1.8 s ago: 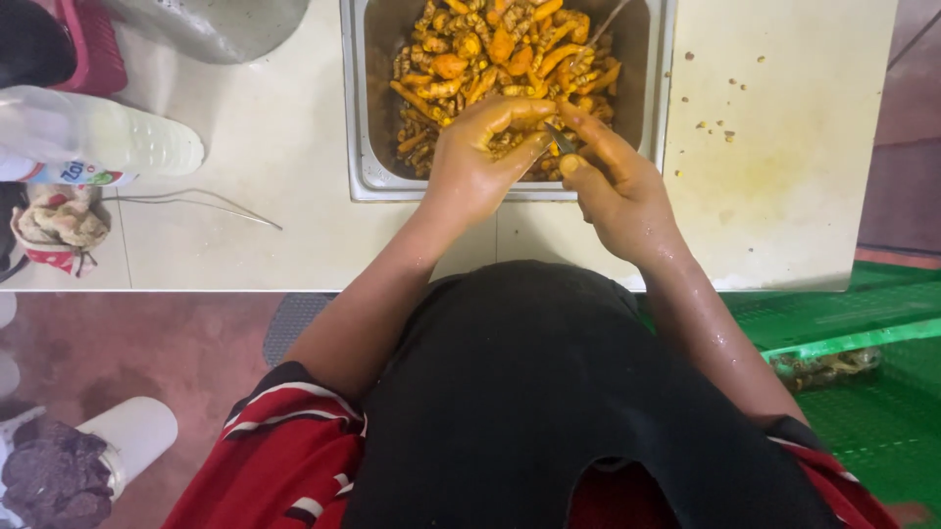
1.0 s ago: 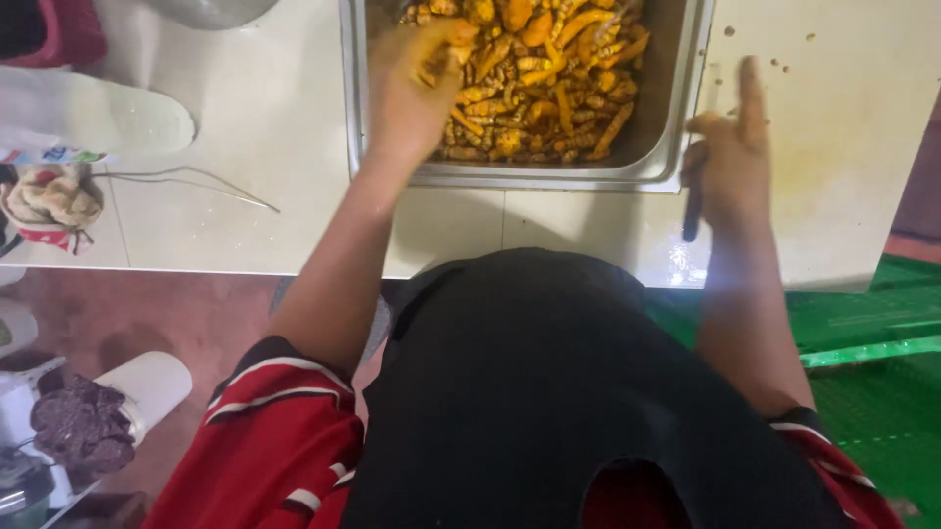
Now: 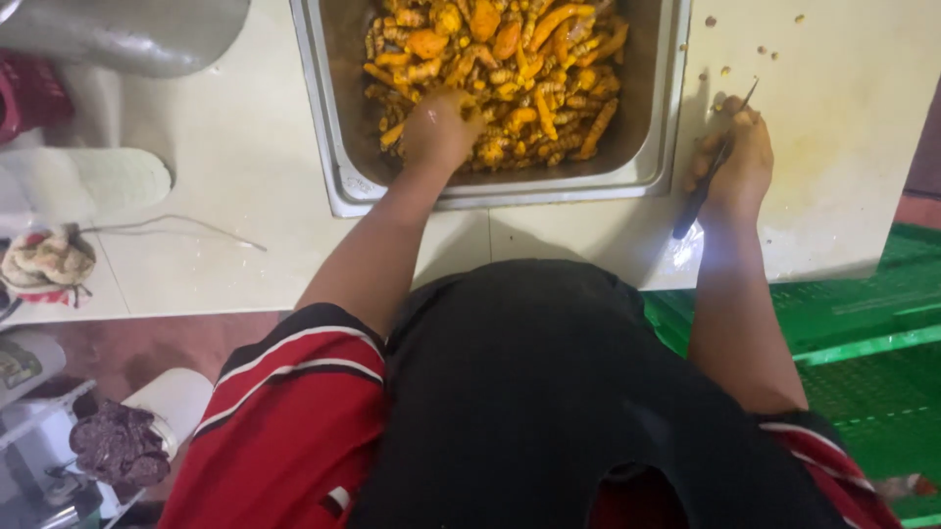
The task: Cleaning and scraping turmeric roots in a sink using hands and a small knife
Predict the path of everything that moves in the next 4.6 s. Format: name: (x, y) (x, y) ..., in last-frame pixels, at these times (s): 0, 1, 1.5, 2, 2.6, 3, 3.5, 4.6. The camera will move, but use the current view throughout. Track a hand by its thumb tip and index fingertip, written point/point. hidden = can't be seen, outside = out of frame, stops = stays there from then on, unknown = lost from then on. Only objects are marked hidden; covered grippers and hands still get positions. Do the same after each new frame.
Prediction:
small black-handled knife: (718, 157) (716, 152) (716, 151) (716, 153) (715, 163) (560, 211) (560, 222) (610, 218)
short turmeric root: hidden hidden hidden (468, 111) (480, 121) (523, 145) (532, 162) (531, 152)
left hand: (482, 110)/(468, 99) (481, 113)/(460, 102) (493, 99)/(465, 102) (486, 105)/(462, 101) (470, 112)/(485, 103) (510, 151)/(529, 115) (525, 158)/(543, 123) (522, 155)/(533, 131)
right hand: (744, 114)/(719, 108) (742, 108)/(715, 104) (743, 111)/(716, 104) (742, 108)/(716, 106) (742, 124)/(772, 84) (558, 230)/(550, 153) (548, 237)/(552, 162) (596, 180)/(595, 121)

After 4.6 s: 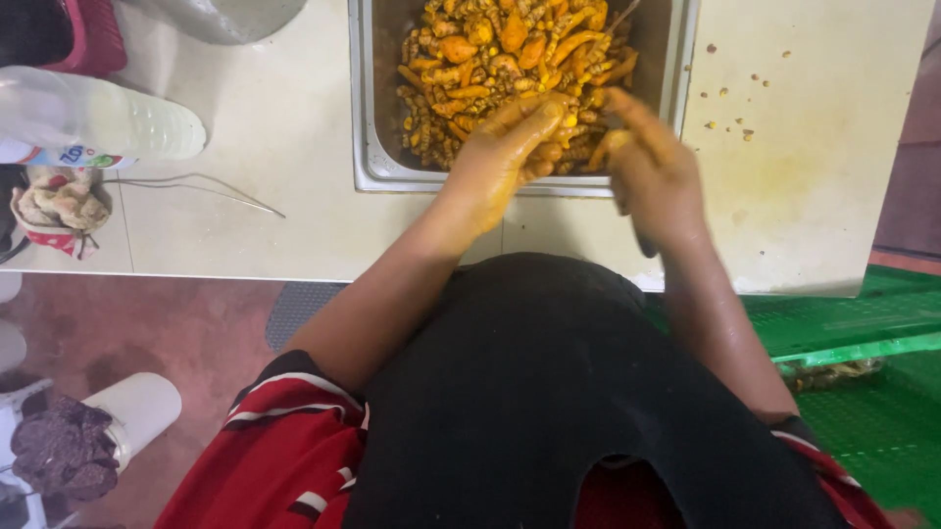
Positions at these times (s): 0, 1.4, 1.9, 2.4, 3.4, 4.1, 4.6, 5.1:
small black-handled knife: (628, 184) (733, 163) (736, 166) (600, 143) (720, 176) (599, 150) (696, 178) (670, 173)
ridged turmeric root: hidden hidden (493, 111) (557, 121) (551, 114) (566, 126) (555, 123) (565, 120)
left hand: (554, 114)/(562, 102) (489, 116)/(472, 118) (507, 106)/(496, 94) (549, 129)/(559, 101) (543, 130)/(557, 93) (556, 132)/(576, 101) (540, 138)/(570, 98) (558, 123)/(561, 103)
right hand: (618, 144)/(618, 95) (761, 124)/(736, 117) (764, 131)/(753, 112) (589, 149)/(588, 98) (731, 136)/(749, 91) (594, 158)/(590, 103) (694, 137)/(725, 80) (663, 144)/(678, 92)

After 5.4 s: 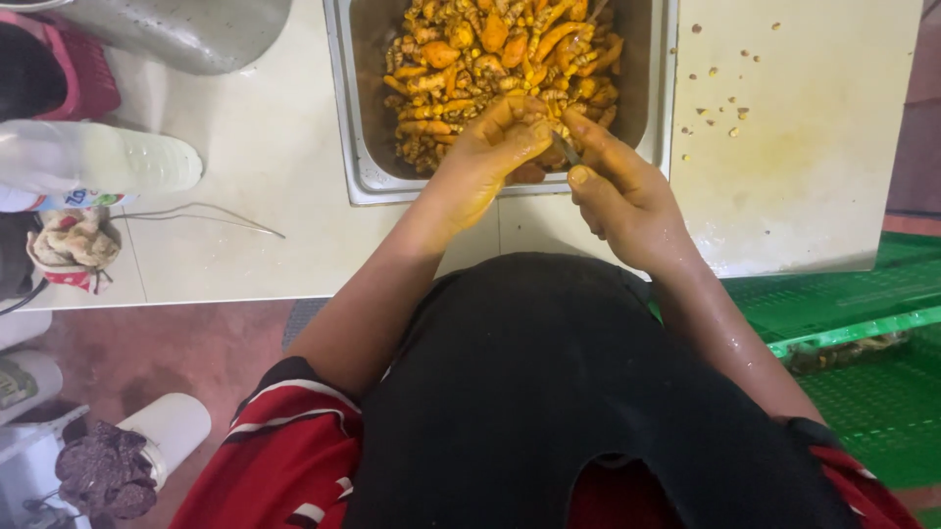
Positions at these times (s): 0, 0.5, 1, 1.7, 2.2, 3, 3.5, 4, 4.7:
small black-handled knife: (576, 162) (597, 164) (680, 180) (707, 149) (719, 164) (653, 159) (570, 163) (628, 180) (577, 171)
ridged turmeric root: (556, 121) (557, 134) (531, 115) (409, 86) hidden hidden hidden hidden hidden
small knobbly turmeric root: hidden hidden hidden hidden hidden (514, 92) (532, 136) (543, 147) (548, 137)
left hand: (546, 130)/(544, 122) (551, 133)/(555, 124) (510, 103)/(558, 112) (411, 85)/(411, 91) (470, 122)/(465, 97) (514, 105)/(513, 83) (533, 152)/(537, 126) (538, 155)/(542, 119) (536, 146)/(547, 126)
right hand: (578, 174)/(572, 116) (597, 155)/(589, 104) (663, 116)/(691, 84) (688, 109)/(688, 121) (717, 156)/(727, 127) (653, 119)/(643, 103) (562, 178)/(558, 122) (624, 154)/(637, 96) (578, 191)/(572, 127)

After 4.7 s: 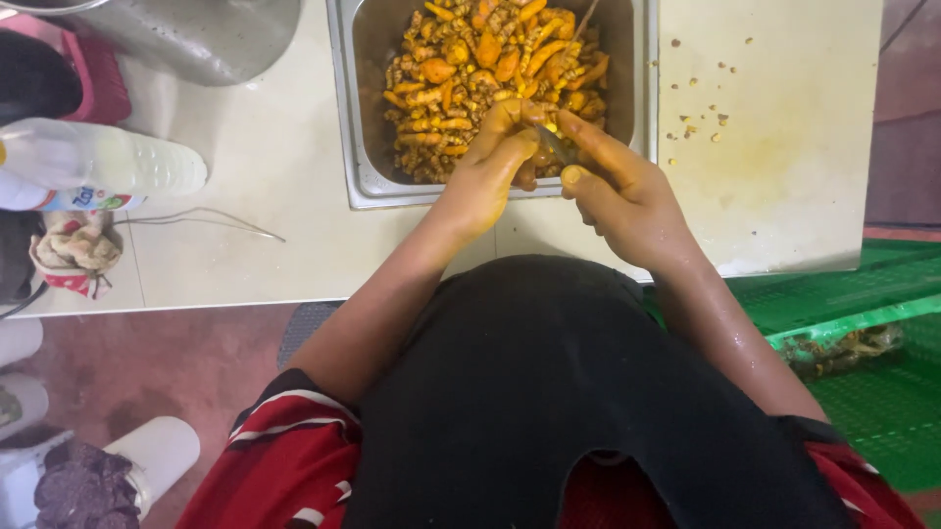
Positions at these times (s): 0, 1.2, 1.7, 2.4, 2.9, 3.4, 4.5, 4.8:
small black-handled knife: (570, 159) (690, 179) (689, 180) (566, 153) (568, 153) (649, 172) (700, 157) (702, 158)
small knobbly turmeric root: (543, 129) (479, 122) (435, 126) (525, 114) (528, 119) (494, 113) hidden hidden
left hand: (531, 137)/(541, 120) (472, 101)/(491, 84) (427, 108)/(448, 99) (526, 105)/(531, 107) (532, 117)/(530, 117) (487, 103)/(493, 111) (454, 156)/(435, 163) (448, 156)/(434, 149)
right hand: (573, 177)/(565, 118) (699, 155)/(702, 126) (703, 154)/(721, 125) (556, 168)/(556, 109) (555, 163)/(551, 115) (650, 140)/(663, 73) (697, 137)/(697, 128) (698, 138)/(697, 128)

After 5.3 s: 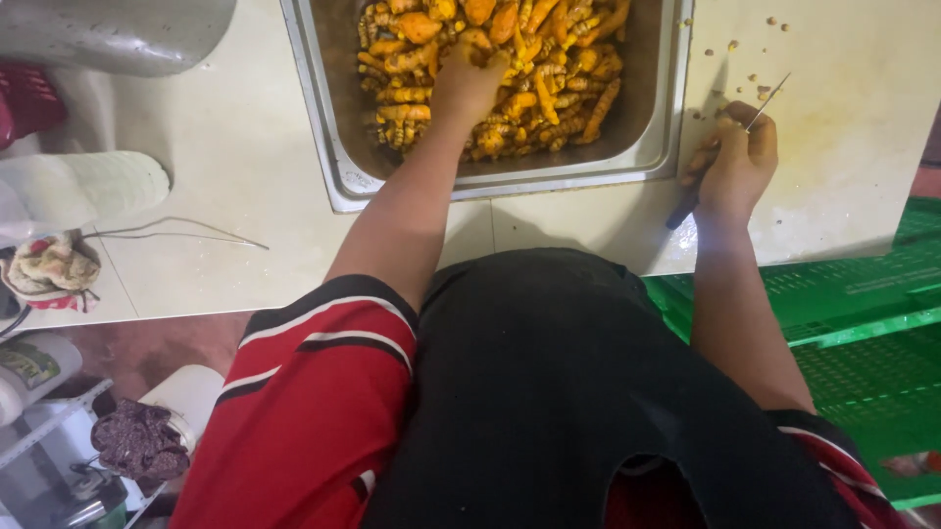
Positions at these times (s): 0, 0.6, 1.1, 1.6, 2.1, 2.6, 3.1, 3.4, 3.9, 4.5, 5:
small black-handled knife: (729, 150) (727, 149) (717, 151) (584, 209) (563, 235) (563, 222) (590, 251) (683, 209) (569, 247) (559, 263) (562, 274)
large branched turmeric root: (476, 43) (473, 42) (452, 54) (496, 129) (503, 167) (503, 167) (515, 153) (507, 159) (529, 185) (522, 156) (525, 188)
left hand: (508, 53)/(493, 70) (499, 50)/(476, 51) (466, 70)/(460, 46) (504, 148)/(498, 91) (519, 192)/(511, 135) (523, 195)/(514, 134) (525, 174)/(514, 113) (511, 169)/(503, 110) (519, 139)/(558, 130) (525, 164)/(563, 115) (546, 186)/(572, 184)
right hand: (725, 130)/(726, 114) (725, 127)/(725, 112) (721, 123)/(720, 112) (588, 198)/(577, 120) (563, 250)/(553, 167) (561, 239)/(548, 170) (583, 220)/(572, 145) (704, 162)/(749, 64) (570, 275)/(572, 175) (557, 286)/(560, 206) (560, 293)/(554, 220)

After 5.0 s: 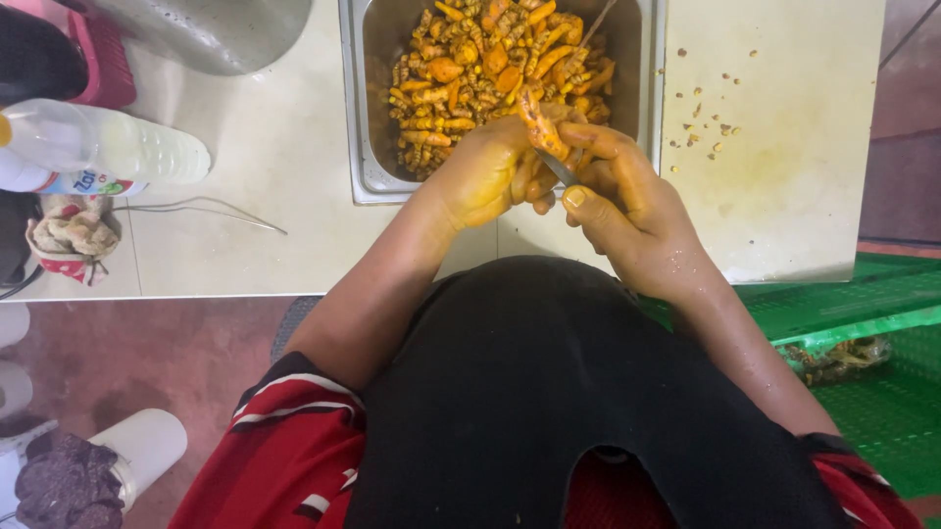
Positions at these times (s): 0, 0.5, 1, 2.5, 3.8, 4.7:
small black-handled knife: (573, 185) (572, 191) (570, 190) (687, 185) (691, 193) (583, 161)
large branched turmeric root: (543, 131) (540, 138) (538, 138) (536, 138) (547, 151) (558, 163)
left hand: (559, 131)/(579, 135) (564, 124)/(567, 155) (562, 126)/(578, 143) (531, 100)/(560, 103) (541, 124)/(551, 115) (552, 135)/(569, 125)
right hand: (572, 200)/(568, 140) (572, 206)/(564, 151) (571, 207)/(561, 155) (686, 149)/(719, 100) (697, 155)/(728, 126) (594, 170)/(577, 118)

